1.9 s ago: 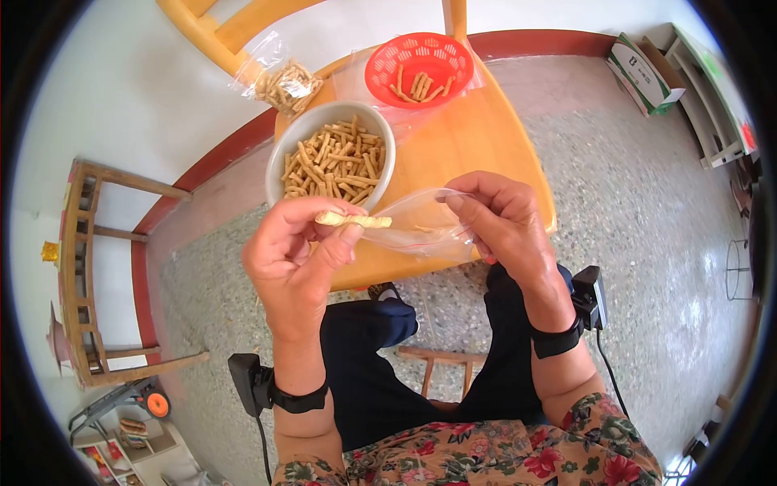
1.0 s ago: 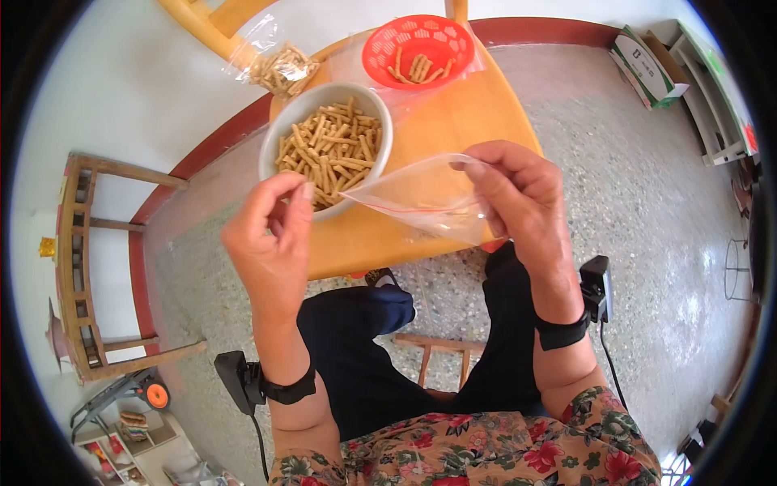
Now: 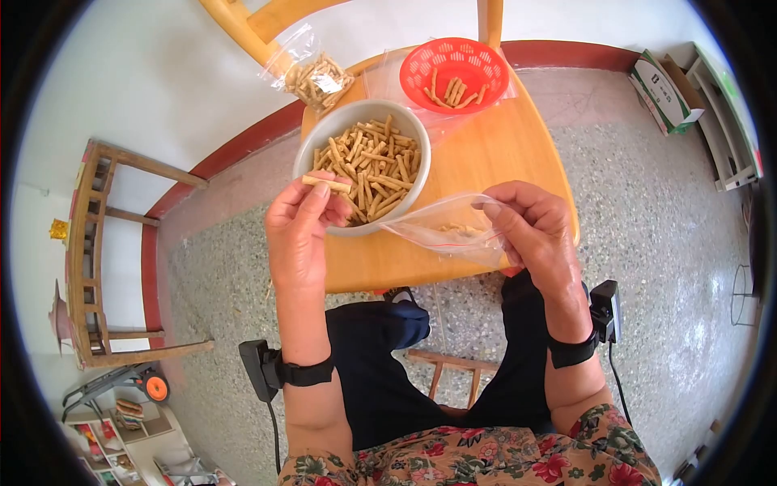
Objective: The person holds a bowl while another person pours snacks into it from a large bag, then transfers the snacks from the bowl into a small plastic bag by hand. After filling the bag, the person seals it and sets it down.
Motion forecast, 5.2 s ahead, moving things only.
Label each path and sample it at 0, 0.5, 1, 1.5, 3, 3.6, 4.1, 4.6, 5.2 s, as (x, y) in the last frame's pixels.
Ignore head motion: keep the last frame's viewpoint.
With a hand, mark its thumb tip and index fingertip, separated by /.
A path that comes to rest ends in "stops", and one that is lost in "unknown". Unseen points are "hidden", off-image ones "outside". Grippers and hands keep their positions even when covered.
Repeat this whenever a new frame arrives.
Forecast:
clear zip bag: (452, 227) (475, 238) (471, 225) (466, 216) (471, 224) (477, 207) (472, 206) (459, 220) (483, 226)
yellow snack stick: (327, 183) (460, 235) hidden hidden hidden hidden hidden hidden hidden
yellow snack stick: hidden hidden hidden hidden hidden hidden (364, 165) (359, 200) (484, 216)
left hand: (326, 185)/(333, 179) (448, 245)/(446, 228) (335, 197)/(336, 190) (363, 196)/(351, 194) (432, 224)/(432, 207) (377, 194)/(386, 175) (366, 175)/(366, 163) (345, 201)/(353, 183) (466, 220)/(470, 204)
right hand: (488, 205)/(480, 208) (483, 213)/(478, 217) (512, 199)/(503, 200) (510, 190)/(501, 189) (495, 205)/(488, 207) (527, 180)/(513, 181) (515, 183)/(504, 183) (492, 197)/(485, 200) (496, 202)/(490, 205)

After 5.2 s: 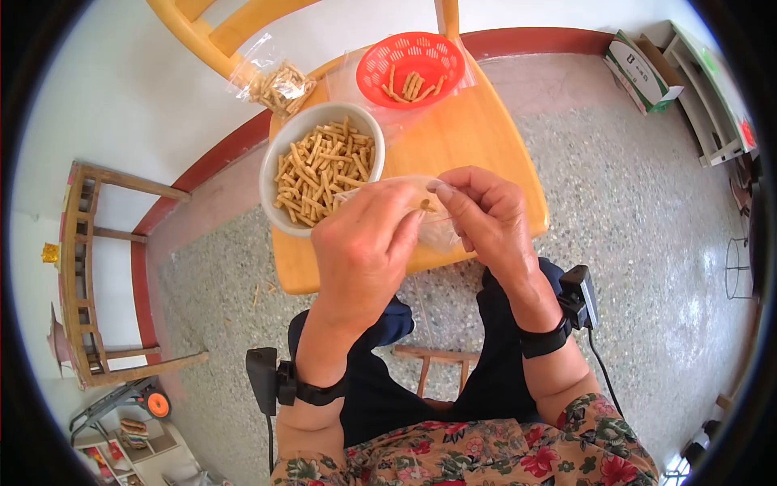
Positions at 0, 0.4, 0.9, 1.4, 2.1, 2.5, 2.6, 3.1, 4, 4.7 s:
clear zip bag: (430, 216) (419, 210) (421, 198) (416, 197) (411, 204) (418, 207) (421, 209) (420, 205) (412, 201) (410, 209)
yellow snack stick: hidden hidden hidden hidden (301, 188) (336, 198) (379, 207) hidden hidden hidden
yellow snack stick: hidden hidden hidden hidden hidden hidden hidden hidden (320, 168) (328, 204)
left hand: (408, 211)/(408, 195) (287, 200)/(284, 195) (322, 191)/(315, 189) (328, 192)/(322, 184) (300, 192)/(301, 174) (336, 204)/(332, 184) (372, 212)/(368, 192) (299, 192)/(295, 183) (323, 182)/(322, 165) (333, 211)/(321, 191)
right hand: (440, 191)/(436, 194) (451, 183)/(445, 187) (465, 169)/(455, 170) (454, 171)/(447, 171) (448, 176)/(440, 179) (445, 184)/(439, 185) (445, 184)/(440, 187) (459, 179)/(451, 179) (450, 175)/(443, 175) (438, 187)/(433, 189)

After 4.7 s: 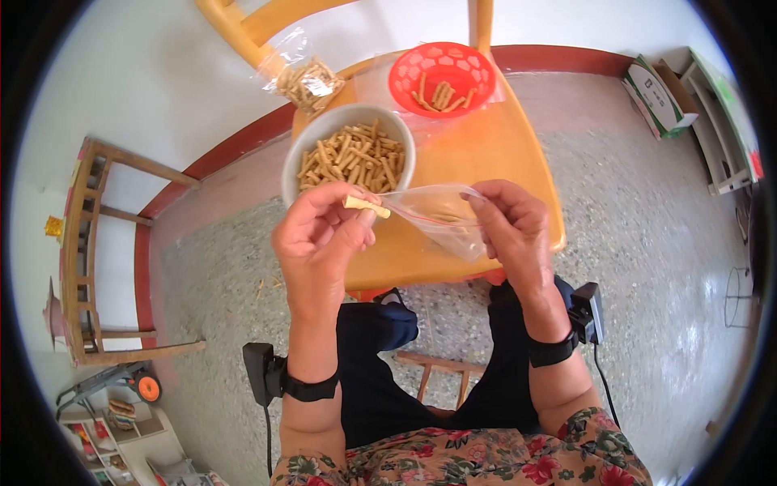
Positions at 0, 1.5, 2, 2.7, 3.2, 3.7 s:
clear zip bag: (442, 219) (456, 214) (456, 209) (451, 220) (463, 222) (450, 218)
yellow snack stick: hidden hidden hidden (357, 195) (457, 215) (454, 205)
left hand: (371, 214)/(361, 193) (325, 203)/(324, 193) (350, 192)/(345, 184) (357, 209)/(361, 183) (434, 211)/(443, 199) (391, 214)/(377, 168)
right hand: (472, 199)/(466, 200) (499, 186)/(491, 187) (500, 185)/(491, 185) (479, 199)/(473, 201) stops

